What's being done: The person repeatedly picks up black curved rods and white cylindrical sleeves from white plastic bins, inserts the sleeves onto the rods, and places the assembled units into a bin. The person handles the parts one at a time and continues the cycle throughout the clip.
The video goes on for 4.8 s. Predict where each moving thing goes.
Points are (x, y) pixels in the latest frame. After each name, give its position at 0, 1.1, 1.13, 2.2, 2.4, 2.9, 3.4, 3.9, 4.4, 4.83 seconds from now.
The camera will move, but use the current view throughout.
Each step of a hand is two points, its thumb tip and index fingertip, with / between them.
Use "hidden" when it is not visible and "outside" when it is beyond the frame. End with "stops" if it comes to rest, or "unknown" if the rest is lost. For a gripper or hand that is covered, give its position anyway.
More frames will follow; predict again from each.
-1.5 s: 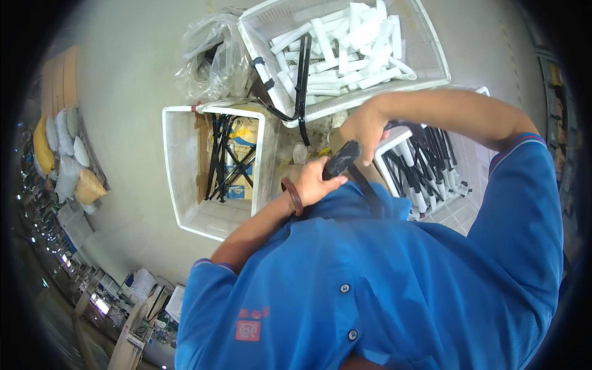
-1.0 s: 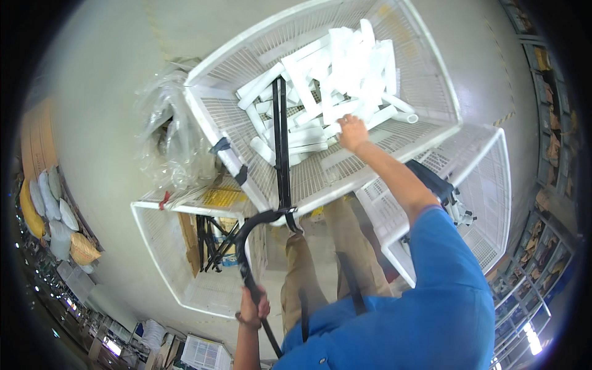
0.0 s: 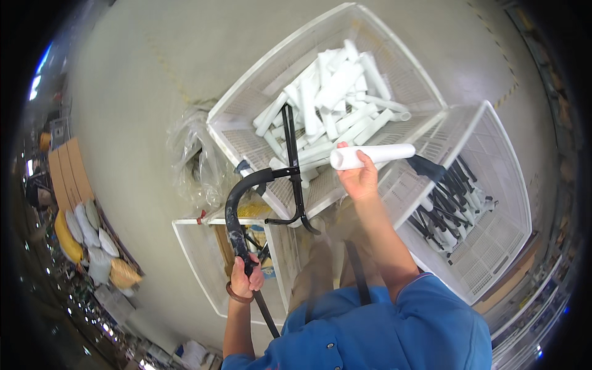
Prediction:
black curved rod with foam grip: (240, 247) (229, 322) (227, 328) (327, 366) outside (525, 297) (451, 226) hidden hidden hidden
white foam sleeve: (373, 154) (306, 280) (312, 292) (413, 340) (481, 348) (562, 291) (428, 191) hidden hidden hidden
black curved rod: (295, 162) (295, 162) (295, 162) (295, 162) (295, 162) (295, 162) (295, 162) (295, 162) (312, 172) outside
left hand: (234, 257)/(255, 261) (239, 333)/(250, 321) (235, 339)/(247, 326) (363, 360)/(355, 350) (416, 367)/(417, 352) (549, 305)/(547, 300) (256, 293)/(257, 296) (303, 304)/(302, 303) (294, 320)/(295, 319) outside
right hand: (357, 151)/(347, 143) outside outside (376, 344)/(377, 347) (445, 352)/(446, 355) (498, 296)/(501, 291) (460, 242)/(463, 236) (359, 244)/(357, 236) (320, 220)/(333, 218) outside

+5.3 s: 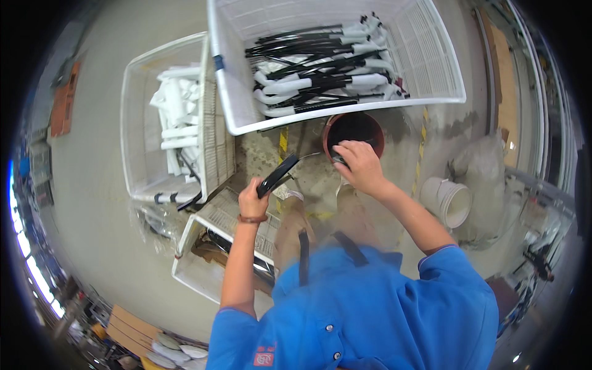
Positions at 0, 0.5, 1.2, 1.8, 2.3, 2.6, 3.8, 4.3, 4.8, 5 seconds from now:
black curved rod: (276, 178) (286, 191) (319, 182) (344, 177) (355, 181) (364, 193) (338, 204) (298, 269) (198, 269) (205, 288)
black foam sleeve: hidden (357, 174) (383, 149) (438, 148) (452, 160) (423, 186) (441, 121) (287, 188) (156, 242) (176, 267)
left hand: (269, 185)/(264, 179) (258, 198)/(266, 202) (322, 185)/(319, 191) (354, 194)/(340, 210) (375, 201)/(354, 212) (385, 218)/(363, 223) (374, 290)/(363, 280) (310, 281)/(309, 277) (190, 265)/(193, 265) (206, 279)/(210, 281)
right hand: (338, 168)/(338, 150) (352, 155)/(349, 151) (373, 152)/(371, 142) (424, 157)/(426, 143) (418, 181)/(415, 160) (427, 196)/(417, 192) (426, 139)/(429, 113) (293, 252)/(287, 251) (150, 207)/(137, 212) (194, 142)/(193, 140)

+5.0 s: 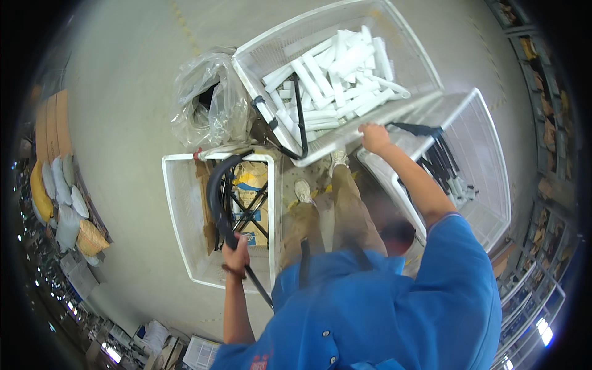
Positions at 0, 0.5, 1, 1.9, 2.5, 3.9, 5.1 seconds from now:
black curved rod: (230, 240) (255, 250) (239, 209) (224, 233) (314, 237) (508, 215) hidden
black foam sleeve: (214, 188) (239, 225) (228, 171) (220, 173) (326, 207) hidden hidden
white foam sleeve: hidden hidden (346, 95) (398, 161) (419, 163) hidden hidden
left hand: (243, 236)/(242, 240) (257, 253)/(269, 255) (237, 212)/(256, 218) (215, 241)/(240, 245) (323, 247)/(326, 252) (563, 232)/(563, 209) (293, 258)/(294, 258)
right hand: (364, 137)/(362, 131) (312, 126)/(309, 117) (345, 100)/(336, 92) (391, 168)/(390, 143) (370, 159)/(369, 157) (462, 211)/(468, 196) (310, 159)/(306, 148)

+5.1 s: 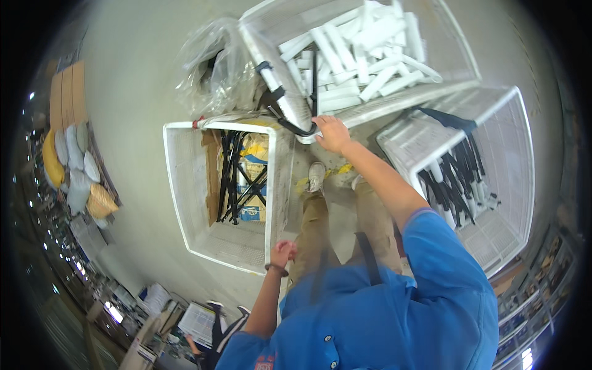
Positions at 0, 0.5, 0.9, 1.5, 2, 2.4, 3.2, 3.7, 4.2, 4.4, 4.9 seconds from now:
black curved rod: (314, 97) (333, 119) (425, 363) (363, 234) (355, 222) (360, 230) (412, 296) (430, 308) (425, 323) (422, 324) (441, 327)
black foam sleeve: hidden hidden hidden hidden hidden hidden (443, 327) (438, 343) (436, 353) (433, 348) (447, 353)
left hand: (289, 243)/(290, 243) (266, 240)/(262, 233) outside (363, 244)/(356, 241) (352, 234)/(351, 229) (357, 238)/(353, 237) (414, 318)/(405, 311) (429, 332)/(421, 324) (424, 346)/(417, 337) (423, 346)/(416, 338) (436, 354)/(438, 342)
right hand: (317, 136)/(314, 122) (331, 101)/(331, 109) outside (388, 242)/(389, 240) (388, 218)/(389, 215) (388, 229)/(388, 226) (435, 322)/(445, 324) (432, 342)/(444, 338) (440, 353)/(433, 347) (428, 354)/(430, 344) (440, 347)/(449, 349)

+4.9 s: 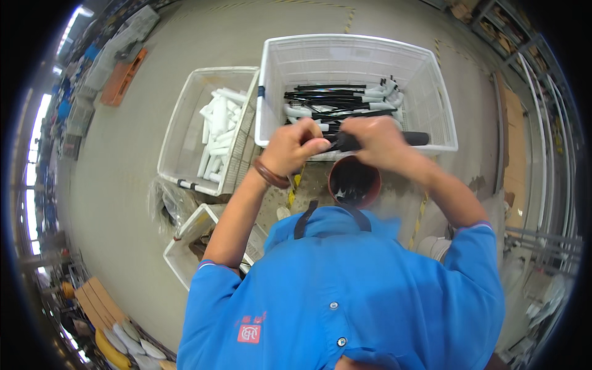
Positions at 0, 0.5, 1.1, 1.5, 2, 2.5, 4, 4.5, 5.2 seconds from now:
black curved rod: (331, 145) (283, 156) (201, 204) (186, 221) (200, 260) (224, 266) (177, 221) (198, 210) (162, 93)
black foam sleeve: (381, 140) (367, 94) (197, 164) (172, 170) (186, 243) (221, 261) (172, 210) (194, 188) hidden
white foam sleeve: hidden hidden hidden hidden hidden (232, 155) (153, 161) (189, 151) (133, 34)
left hand: (324, 149)/(315, 145) (284, 208)/(284, 193) (208, 214)/(213, 217) (189, 217)/(194, 220) (207, 253)/(208, 257) (235, 254)/(237, 259) (183, 212)/(184, 219) (206, 179)/(205, 184) (133, 71)/(163, 60)
right hand: (357, 148)/(354, 133) (357, 110)/(357, 93) (202, 172)/(198, 169) (183, 205)/(177, 207) (235, 143)/(234, 143) (238, 160)/(239, 153) (152, 180)/(145, 183) (193, 133)/(182, 137) (194, 128)/(189, 110)

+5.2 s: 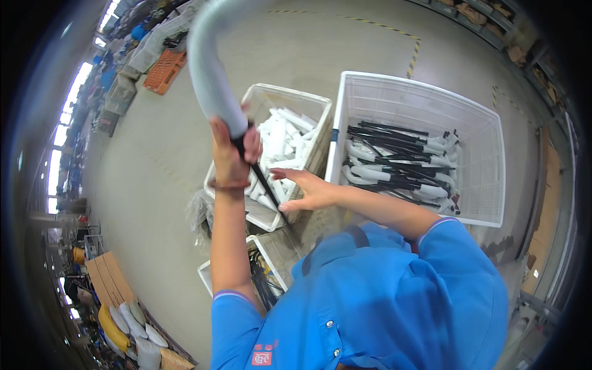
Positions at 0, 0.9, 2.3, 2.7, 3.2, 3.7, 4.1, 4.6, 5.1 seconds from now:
black curved rod: (253, 166) (391, 186) hidden hidden hidden hidden hidden hidden hidden
white foam sleeve: (205, 60) (353, 190) hidden hidden hidden hidden hidden hidden hidden
bundle of black curved rods: (262, 277) (262, 277) (262, 277) (273, 293) (260, 301) (259, 302) (255, 304) (245, 304) (222, 313)
left hand: (209, 125)/(250, 110) (293, 315)/(296, 316) (312, 279)/(318, 272) (307, 282)/(312, 273) (291, 287)/(296, 277) (286, 292)/(285, 283) (287, 289)/(288, 282) (281, 292)/(279, 283) (275, 299)/(276, 289)
right hand: (284, 205)/(275, 174) (395, 200)/(391, 196) (297, 264)/(291, 262) (298, 265)/(294, 260) (278, 277)/(283, 267) (263, 286)/(258, 279) (271, 285)/(272, 277) (275, 288)/(278, 283) (268, 292)/(267, 290)

